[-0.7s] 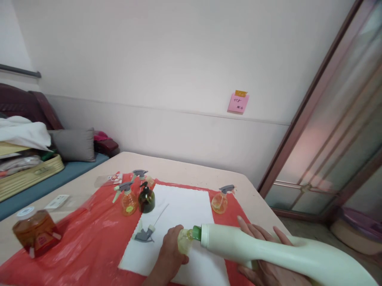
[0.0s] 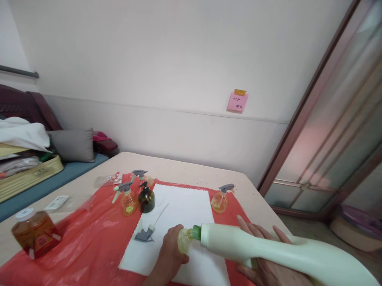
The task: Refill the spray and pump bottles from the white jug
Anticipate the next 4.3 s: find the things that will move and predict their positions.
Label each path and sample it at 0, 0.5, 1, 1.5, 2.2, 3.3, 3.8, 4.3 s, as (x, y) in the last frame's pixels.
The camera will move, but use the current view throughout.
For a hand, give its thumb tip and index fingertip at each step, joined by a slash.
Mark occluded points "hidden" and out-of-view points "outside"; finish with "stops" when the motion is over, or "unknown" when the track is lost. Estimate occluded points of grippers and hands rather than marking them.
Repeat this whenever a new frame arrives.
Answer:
white detergent jug with green spout: (281, 254) (281, 254) (278, 253) (266, 245) (199, 208) stops
clear yellow ribbed bottle: (184, 241) (185, 241) (185, 241) (184, 239) (173, 228) (193, 237) stops
gray trigger spray head with tube: (144, 234) (144, 234) (144, 234) (144, 234) (144, 234) (144, 234) (157, 222) (126, 206)
left hand: (184, 263)/(183, 229) (184, 263)/(184, 231) (184, 263)/(182, 229) (183, 260)/(182, 228) (177, 234)/(171, 213) (167, 229)/(165, 217) (151, 228)/(156, 217) (129, 201)/(124, 195)
right hand: (236, 258)/(237, 221) (234, 262)/(236, 221) (238, 259)/(238, 220) (236, 247)/(231, 222) (202, 203)/(202, 201) (188, 247)/(200, 224) unknown

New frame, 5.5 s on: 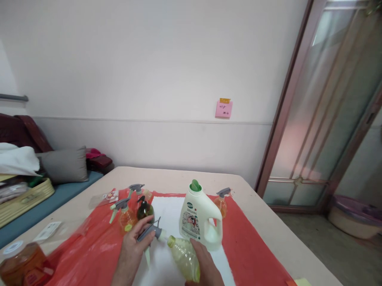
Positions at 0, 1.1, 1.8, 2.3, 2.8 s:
clear yellow ribbed bottle: (186, 258) (182, 259) (177, 260) stops
gray trigger spray head with tube: (152, 233) (162, 232) (152, 224) (155, 222) (148, 227)
left hand: (155, 228)/(153, 217) (155, 228)/(161, 219) (159, 232)/(163, 220) (162, 228)/(165, 227) (168, 249)/(161, 231)
right hand: outside/(190, 240) outside/(186, 241) (186, 251)/(178, 252) (190, 246)/(174, 249) (193, 243)/(170, 254)

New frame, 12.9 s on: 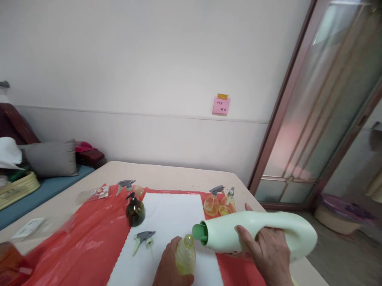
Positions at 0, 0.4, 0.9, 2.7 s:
right hand: (242, 229)/(242, 224) (236, 232)/(243, 210) (232, 236)/(239, 210) (228, 243)/(233, 215)

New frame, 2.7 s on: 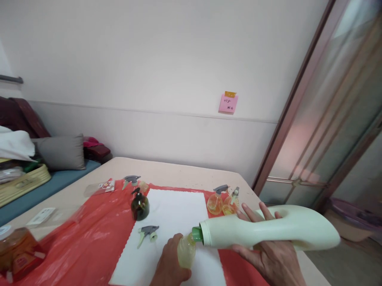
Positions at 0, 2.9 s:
white detergent jug with green spout: (267, 230) (214, 213)
clear yellow ribbed bottle: (186, 252) (165, 227)
left hand: (184, 277)/(183, 241) (168, 233)/(159, 215)
right hand: (233, 242)/(239, 215) (232, 208)/(221, 202)

